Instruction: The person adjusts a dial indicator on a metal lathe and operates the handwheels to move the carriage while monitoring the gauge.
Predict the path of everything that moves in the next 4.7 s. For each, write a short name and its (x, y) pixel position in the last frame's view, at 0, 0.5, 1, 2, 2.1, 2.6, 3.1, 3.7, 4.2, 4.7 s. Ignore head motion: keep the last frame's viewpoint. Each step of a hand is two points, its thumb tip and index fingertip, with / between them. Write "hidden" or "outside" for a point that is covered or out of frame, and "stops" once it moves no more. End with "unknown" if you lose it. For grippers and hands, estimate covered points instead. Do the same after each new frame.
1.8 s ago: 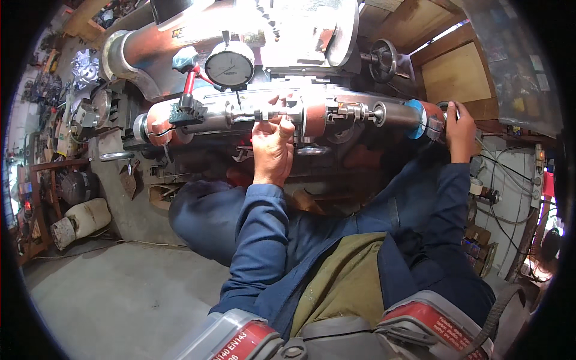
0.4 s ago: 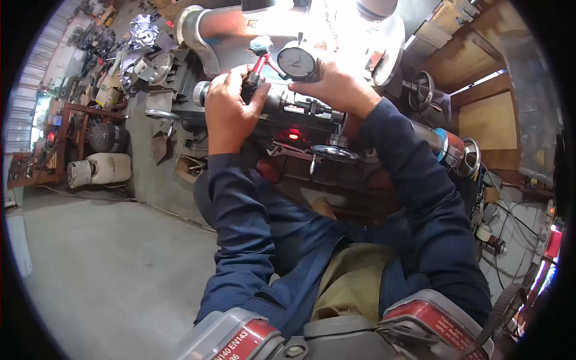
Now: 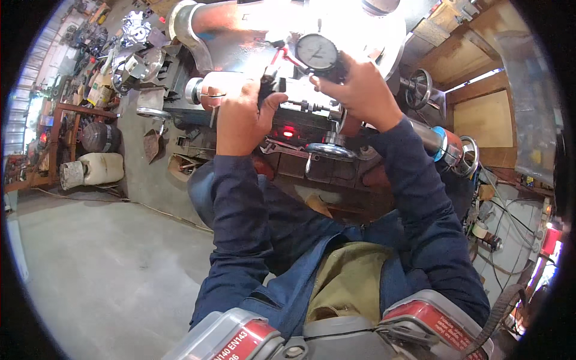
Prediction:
dial indicator with red-armed magnetic stand: (316, 52) (324, 55) (316, 51) (310, 54) (309, 55) (310, 54) (324, 54) (331, 53) (332, 48) (334, 49)
left hand: (282, 91)/(259, 76) (263, 105)/(295, 69) (259, 103)/(288, 74) (291, 40)/(287, 32) (288, 40)/(285, 31) (298, 32)/(292, 24) (297, 40)/(289, 25) (306, 26)/(300, 18) (314, 25)/(312, 14) (319, 28)/(317, 16)
right hand: (314, 83)/(327, 64) (318, 85)/(333, 70) (314, 82)/(328, 63) (318, 82)/(306, 62) (312, 83)/(317, 61) (321, 81)/(304, 64) (320, 81)/(324, 70) (327, 73)/(324, 66) (339, 54)/(335, 55) (335, 62)/(337, 67)

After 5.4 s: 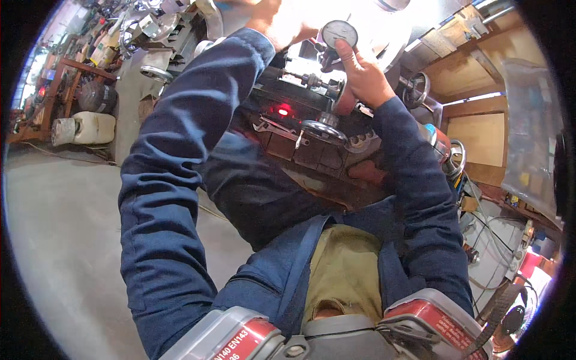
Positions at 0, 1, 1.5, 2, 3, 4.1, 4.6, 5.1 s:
left hand: (314, 16)/(314, 16) (296, 21)/(298, 16) (300, 23)/(300, 17) (302, 24)/(293, 15) (234, 17)/(237, 19) (213, 28)/(212, 31) (212, 29)/(210, 33) (203, 31)/(203, 38)
right hand: (342, 45)/(339, 49) (337, 48)/(333, 54) (330, 49)/(328, 44) (327, 47)/(326, 45) (320, 76)/(327, 64) (452, 160)/(455, 153) (464, 156)/(462, 153) (458, 194)/(466, 190)

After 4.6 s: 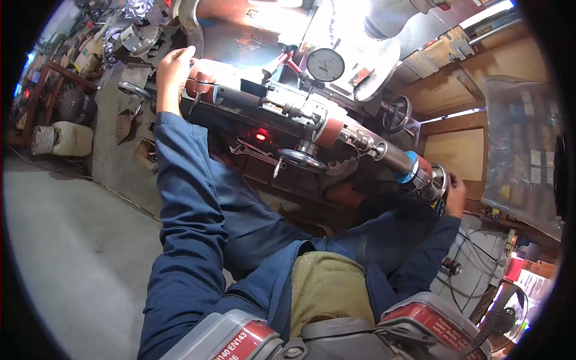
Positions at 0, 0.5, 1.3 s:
left hand: (193, 47)/(191, 51) (184, 48)/(183, 56) (155, 71)/(151, 71)
right hand: (444, 176)/(442, 173) (438, 213)/(445, 209) (412, 284)/(412, 286)

